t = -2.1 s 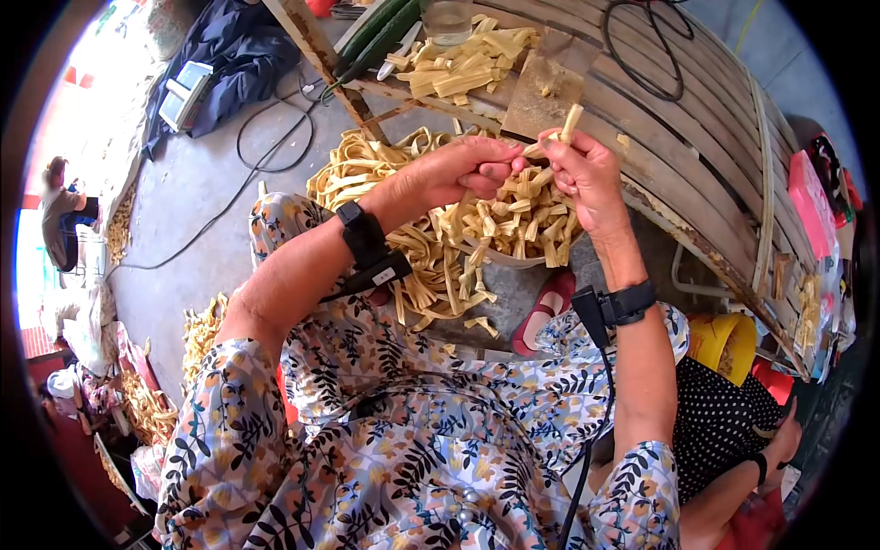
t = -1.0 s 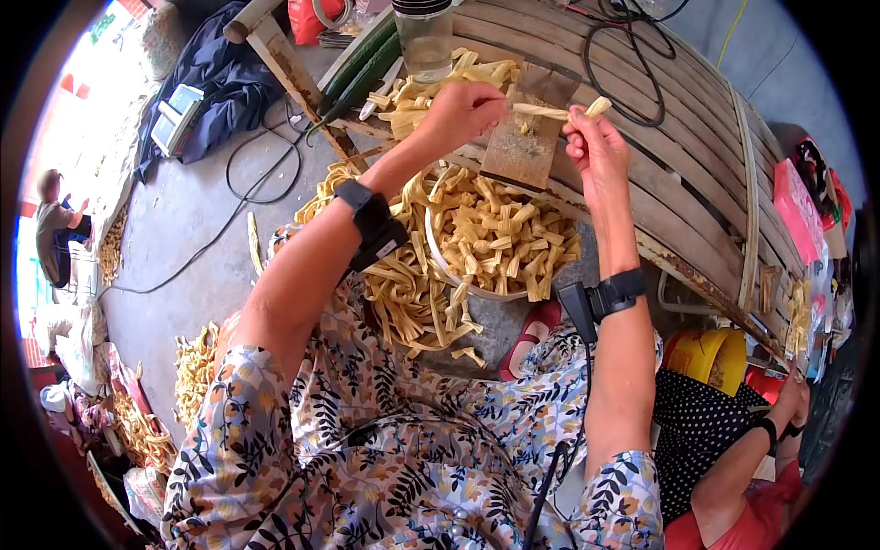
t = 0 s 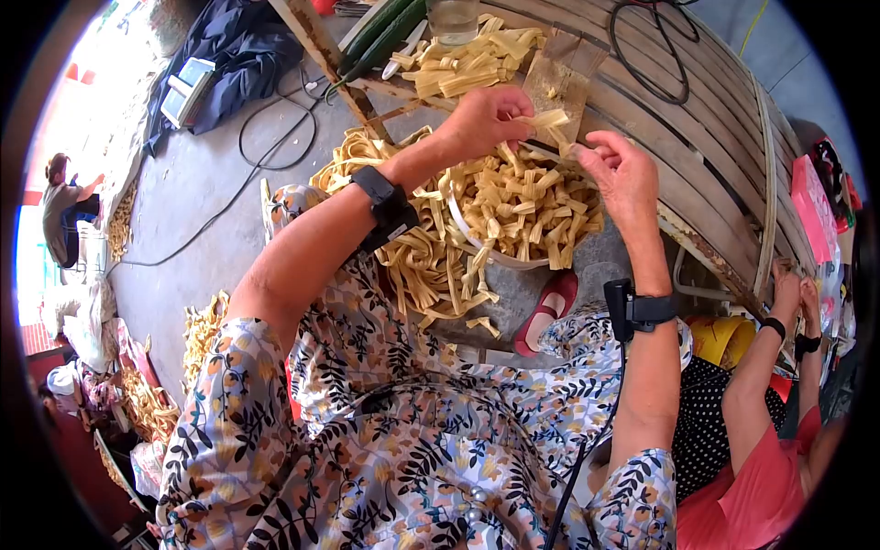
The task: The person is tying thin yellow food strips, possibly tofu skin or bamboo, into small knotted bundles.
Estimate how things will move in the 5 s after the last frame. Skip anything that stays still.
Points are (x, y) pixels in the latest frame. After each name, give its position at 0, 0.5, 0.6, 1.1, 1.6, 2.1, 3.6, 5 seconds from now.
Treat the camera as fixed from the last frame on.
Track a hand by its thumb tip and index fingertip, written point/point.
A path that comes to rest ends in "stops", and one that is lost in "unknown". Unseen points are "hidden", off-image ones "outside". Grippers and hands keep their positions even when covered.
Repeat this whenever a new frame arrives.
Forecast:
long yellow tofu skin strip: (542, 121) (522, 189) (527, 195) (516, 214) (597, 165) (544, 157) (560, 147) (571, 84)
left hand: (532, 133)/(529, 123) (521, 192)/(523, 198) (519, 196)/(520, 200) (511, 188)/(510, 186) (607, 164)/(609, 205) (530, 143)/(537, 149) (553, 161)/(558, 179) (537, 77)/(535, 84)
right hand: (578, 149)/(592, 144) (546, 189)/(540, 180) (539, 182)/(535, 179) (523, 228)/(502, 239) (648, 152)/(596, 130) (544, 160)/(550, 147) (572, 143)/(567, 138) (616, 96)/(613, 89)

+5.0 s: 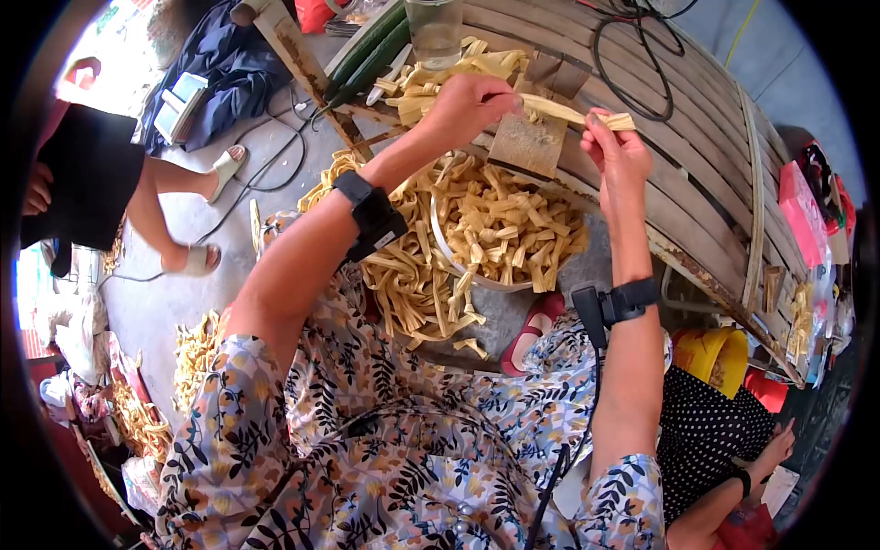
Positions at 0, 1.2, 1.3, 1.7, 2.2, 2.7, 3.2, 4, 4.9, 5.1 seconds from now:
long yellow tofu skin strip: (550, 109) (514, 144) (522, 159) (535, 211) (544, 229) (534, 202) (538, 185) (554, 181) (523, 187) (531, 160)
small yellow tofu skin knot: hidden hidden hidden hidden hidden hidden hidden hidden (555, 170) (572, 151)
left hand: (516, 104)/(515, 110) (502, 157)/(507, 160) (508, 168)/(510, 169) (514, 215)/(518, 207) (521, 196)/(521, 202) (529, 204)/(535, 231) (518, 178)/(528, 185) (532, 182)/(537, 200) (507, 184)/(504, 204) (513, 157)/(513, 176)
right hand: (595, 119)/(593, 112) (567, 182)/(569, 177) (581, 168)/(580, 163) (549, 202)/(543, 208) (548, 248)/(536, 243) (529, 206)/(518, 181) (539, 181)/(548, 162) (590, 161)/(584, 160) (540, 177)/(538, 174) (559, 151)/(555, 155)

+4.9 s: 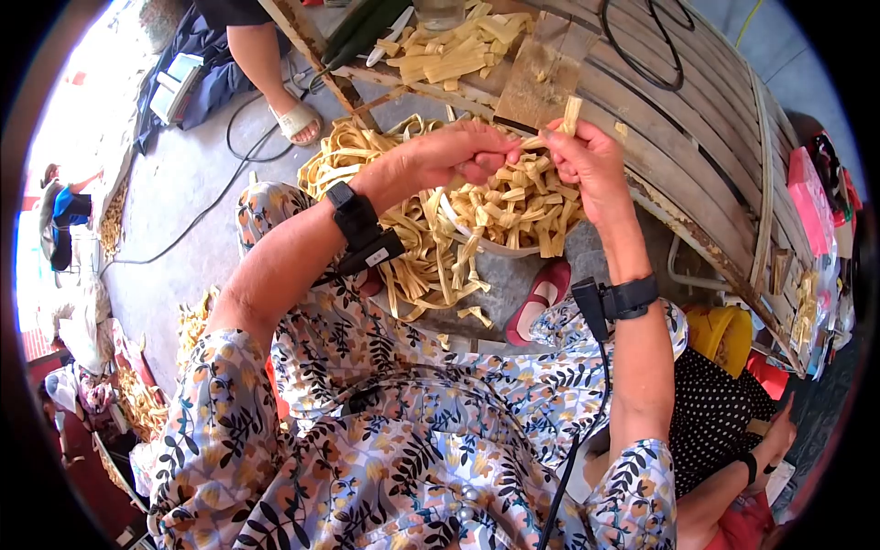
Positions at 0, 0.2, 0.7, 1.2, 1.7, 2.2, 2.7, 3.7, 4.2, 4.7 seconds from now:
long yellow tofu skin strip: (532, 143) (540, 116) (550, 44) (527, 48) (544, 140) (548, 168) (511, 164) (527, 146) (539, 149) (522, 154)
small yellow tofu skin knot: (567, 126) (584, 108) (598, 58) (585, 92) hidden hidden hidden hidden hidden hidden
left hand: (515, 140)/(512, 161) (521, 112)/(521, 132) (526, 36)/(522, 43) (509, 52)/(510, 58) (534, 154)/(538, 144) (534, 176)/(540, 165) (519, 165)/(527, 175) (524, 142)/(514, 143) (511, 149)/(518, 168) (503, 151)/(503, 171)
right hand: (551, 133)/(548, 131) (570, 108)/(566, 112) (596, 50)/(589, 57) (588, 80)/(580, 94) (562, 146)/(554, 134) (560, 150)/(549, 153) (549, 157)/(512, 153) (526, 156)/(526, 151) (565, 136)/(556, 134) (556, 139)/(549, 143)

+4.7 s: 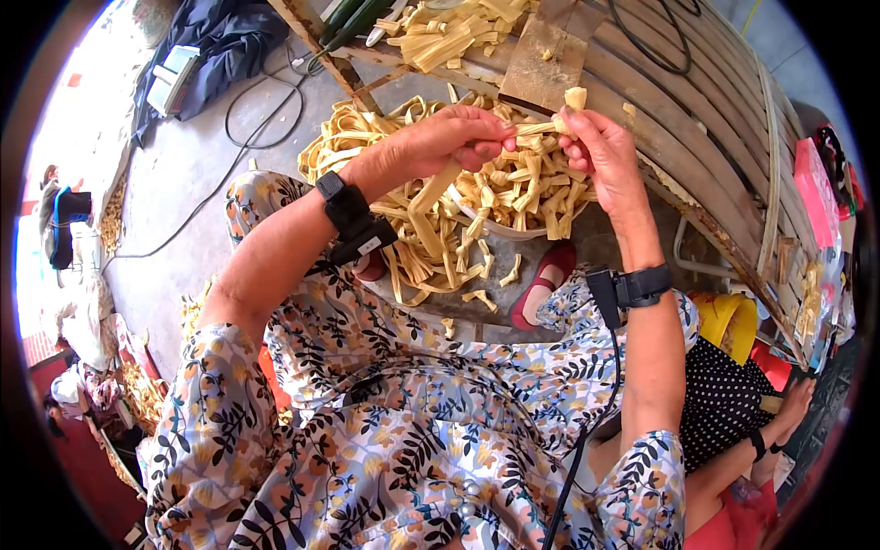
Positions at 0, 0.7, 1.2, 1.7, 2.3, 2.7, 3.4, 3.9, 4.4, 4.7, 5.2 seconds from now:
long yellow tofu skin strip: (529, 131) (535, 126) (546, 12) (540, 12) (531, 73) (547, 116) (537, 140) (546, 121) (557, 106) (556, 112) (545, 116)
left hand: (509, 128)/(509, 148) (511, 126)/(511, 149) (515, 12)/(512, 26) (515, 8)/(510, 16) (510, 68)/(512, 73) (522, 137)/(503, 122) (541, 148)/(549, 162) (553, 103)/(523, 117) (538, 92)/(543, 110) (535, 118)/(540, 135) (531, 114)/(535, 134)
right hand: (565, 115)/(558, 120) (591, 110)/(584, 110) (621, 32)/(617, 31) (599, 32)/(598, 32) (581, 128)/(589, 129) (555, 116)/(551, 134) (517, 142)/(514, 128) (539, 118)/(534, 114) (585, 94)/(582, 90) (574, 100)/(569, 96) (564, 107)/(560, 103)

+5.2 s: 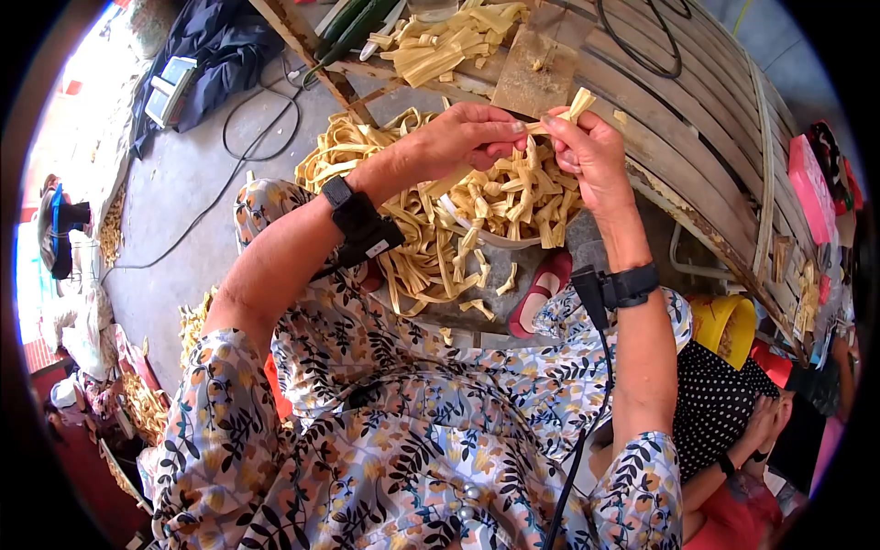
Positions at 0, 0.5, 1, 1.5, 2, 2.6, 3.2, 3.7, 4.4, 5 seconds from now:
long yellow tofu skin strip: (535, 129) (530, 137) (501, 61) (484, 88) (515, 125) (528, 138) (525, 128) (523, 126) (526, 150) (503, 106)
left hand: (521, 128)/(525, 148) (514, 145)/(522, 164) (499, 81)/(525, 82) (507, 99)/(516, 112) (506, 112)/(514, 122) (504, 140)/(516, 131) (509, 123)/(520, 104) (515, 128)/(517, 111) (513, 146)/(507, 143) (476, 83)/(473, 103)
right hand: (553, 119)/(549, 116) (571, 114)/(567, 112) (527, 131)/(526, 118) (537, 119)/(536, 106) (544, 115)/(537, 107) (540, 129)/(535, 132) (535, 116)/(534, 121) (536, 128)/(529, 113) (536, 123)/(526, 147) (530, 132)/(526, 142)

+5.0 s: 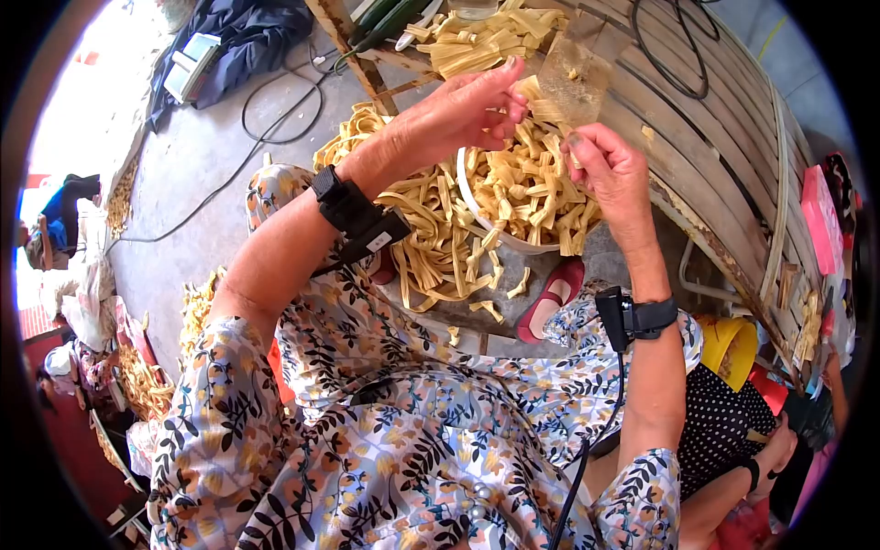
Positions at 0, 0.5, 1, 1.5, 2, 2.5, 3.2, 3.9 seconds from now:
long yellow tofu skin strip: (545, 110) (534, 122) (531, 134) (529, 193) (552, 165) (548, 132) (549, 124) (562, 119)
left hand: (521, 84)/(515, 104) (542, 120)/(531, 127) (520, 91)/(529, 117) (556, 165)/(541, 179) (573, 125)/(573, 148) (552, 98)/(560, 115) (536, 102)/(543, 108) (549, 105)/(547, 104)
right hand: (569, 139)/(563, 150) (550, 151)/(549, 161) (560, 145)/(538, 154) (549, 140)/(548, 176) (583, 107)/(587, 131) (582, 104)/(557, 126) (561, 143)/(551, 154) (593, 127)/(584, 125)

